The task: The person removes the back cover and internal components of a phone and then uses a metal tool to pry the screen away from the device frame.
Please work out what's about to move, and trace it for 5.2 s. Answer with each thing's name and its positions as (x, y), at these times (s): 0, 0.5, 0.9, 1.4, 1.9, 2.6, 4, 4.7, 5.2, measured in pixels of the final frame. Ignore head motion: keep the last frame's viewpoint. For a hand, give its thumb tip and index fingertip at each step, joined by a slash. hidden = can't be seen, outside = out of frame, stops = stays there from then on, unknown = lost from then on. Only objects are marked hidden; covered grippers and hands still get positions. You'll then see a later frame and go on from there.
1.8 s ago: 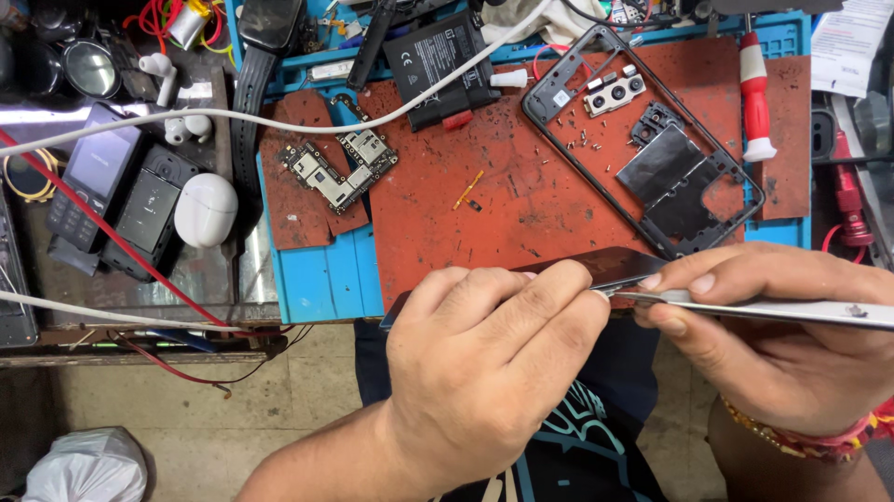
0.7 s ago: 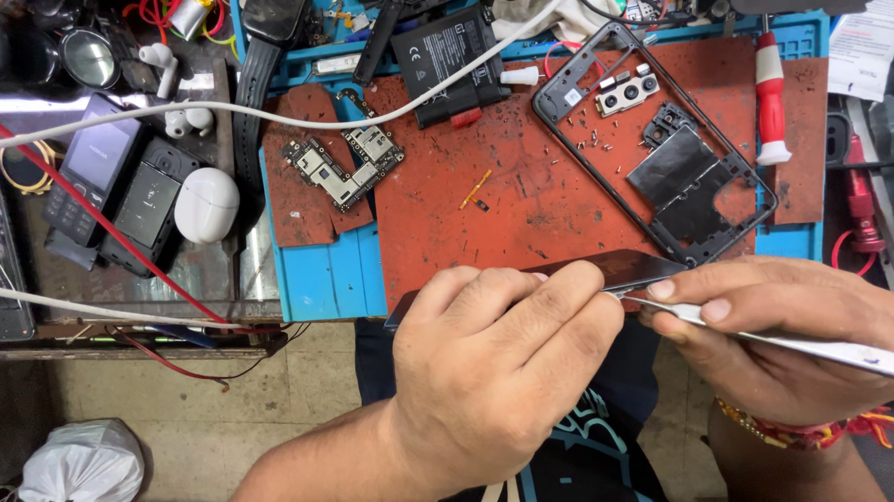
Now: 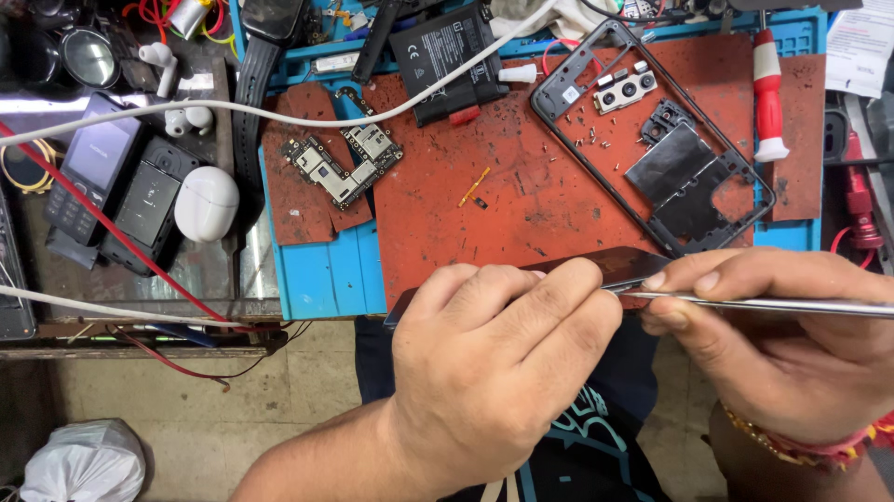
black phone screen assembly: (603, 266) (603, 268) (605, 265) (610, 242) (610, 227) (603, 223) (599, 244) (560, 297) (545, 294)
metal tweezers: (775, 305) (781, 317) (775, 314) (759, 295) (743, 284) (724, 271) (750, 297) (830, 349) (745, 389)
left hand: (595, 344)/(609, 288) (591, 341)/(610, 284) (595, 338)/(610, 281) (593, 277)/(596, 247) (564, 262)/(578, 235) (555, 275)/(570, 237) (561, 287)/(574, 252) (536, 355)/(546, 303) (527, 359)/(531, 322)
right hand: (682, 302)/(715, 277) (683, 305)/(717, 273) (686, 303)/(722, 269) (702, 296)/(758, 269) unknown

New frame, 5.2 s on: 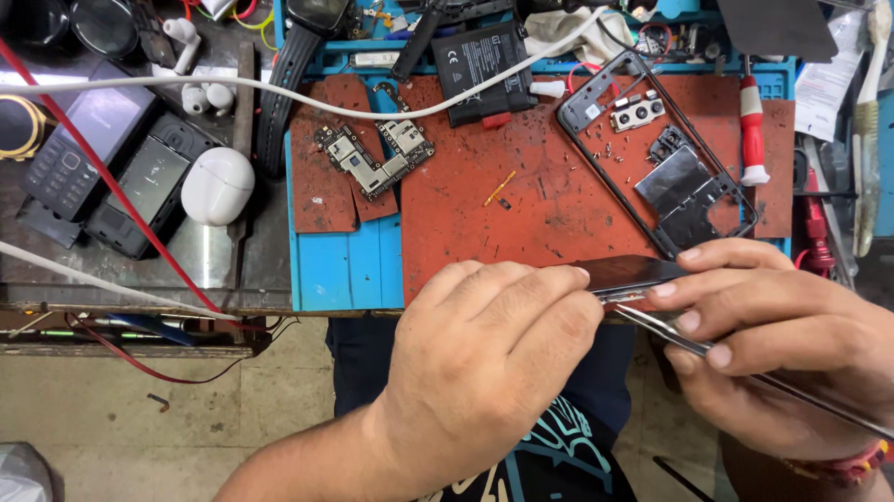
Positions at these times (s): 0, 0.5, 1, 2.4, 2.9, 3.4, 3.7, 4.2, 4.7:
black phone screen assembly: (601, 275) (595, 267) (596, 263) (601, 265) (607, 262) stops
metal tweezers: (754, 372) (742, 358) (735, 352) (780, 365) (814, 365) (757, 367) (722, 337) (792, 387) (769, 361)
left hand: (579, 338)/(589, 300) (575, 329)/(581, 288) (576, 330)/(582, 282) (590, 326)/(600, 284) (591, 319)/(601, 285) (594, 320)/(596, 293) (595, 317)/(599, 291) (588, 326)/(600, 289) (588, 332)/(598, 295)
right hand: (674, 338)/(733, 340) (671, 339)/(720, 328) (660, 336)/(713, 320) (722, 349)/(776, 357) (762, 348)/(810, 346) (666, 326)/(679, 319) (634, 308)/(639, 295) (692, 359)/(711, 328) (710, 358)/(758, 324)

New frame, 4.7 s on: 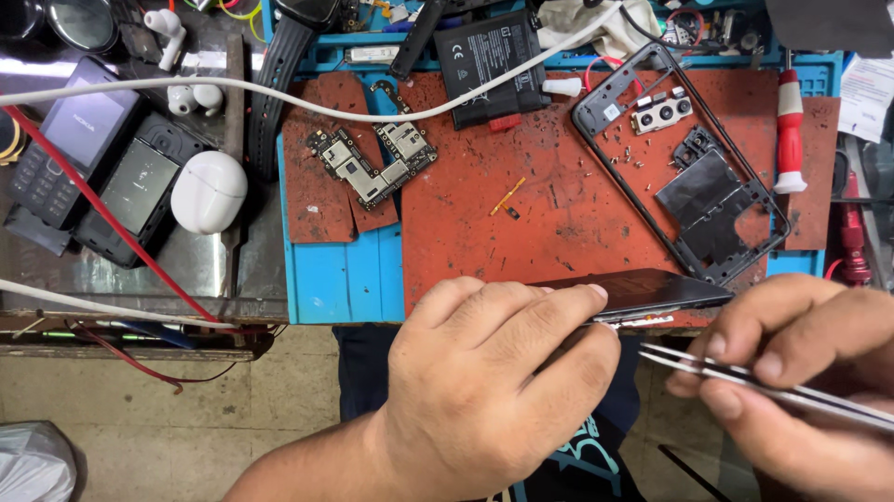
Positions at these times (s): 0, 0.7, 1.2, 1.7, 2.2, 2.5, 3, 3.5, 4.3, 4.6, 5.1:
black phone screen assembly: (615, 291) (613, 293) (614, 290) (617, 291) (618, 292) (619, 297) (618, 300) (626, 307) (627, 312) (625, 307) (623, 305)
metal tweezers: (789, 395) (788, 338) (791, 334) (795, 331) (809, 330) (840, 344) (729, 417) (691, 493) (690, 436) (679, 415) (678, 408)
right hand: (723, 385)/(779, 355) (711, 338)/(766, 315) (717, 336)/(764, 314) (723, 335)/(768, 317) (739, 341)/(799, 337) (834, 348)/(861, 346) (668, 340)/(709, 352) (666, 408)/(684, 396) (703, 348)/(654, 322) (685, 340)/(653, 302) (692, 367)/(654, 306)

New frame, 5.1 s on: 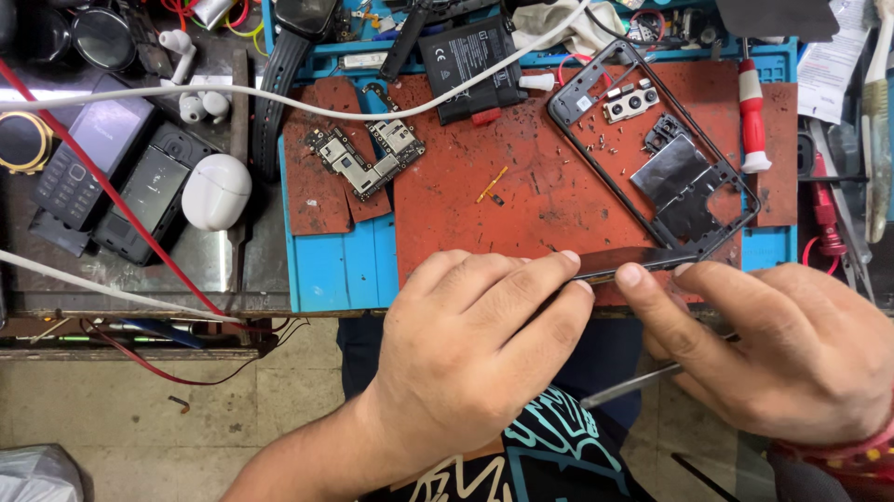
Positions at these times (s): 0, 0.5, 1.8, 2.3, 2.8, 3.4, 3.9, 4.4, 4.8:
metal tweezers: (659, 374) (653, 374) (714, 381) (659, 385) (657, 384) (835, 448) (767, 348) (752, 328) (748, 326)
right hand: (674, 338)/(630, 278) (665, 317)/(617, 287) (649, 371)/(701, 367) (615, 331)/(656, 336) (631, 341)/(654, 330) (856, 458)/(867, 438) (679, 319)/(773, 316) (666, 298)/(752, 296) (664, 301)/(743, 300)

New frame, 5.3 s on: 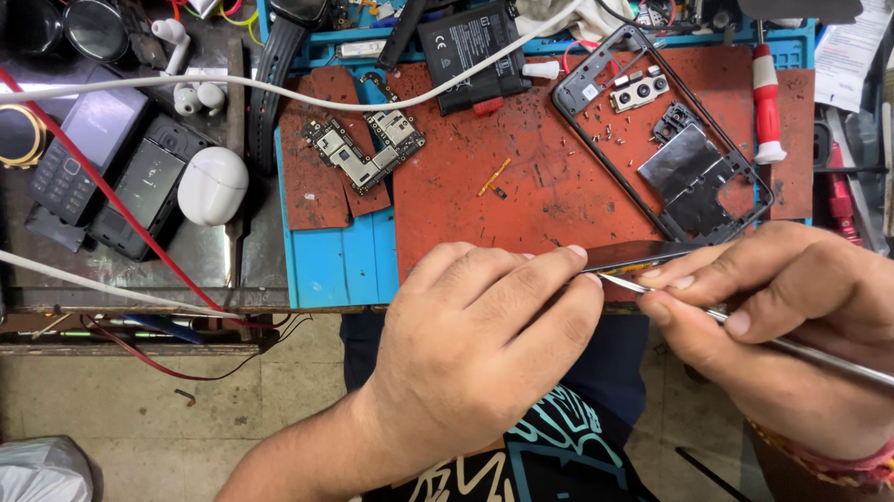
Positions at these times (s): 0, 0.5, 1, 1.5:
right hand: (664, 305)/(749, 311) (684, 298)/(773, 309) (678, 297)/(766, 305) (666, 306)/(754, 315)

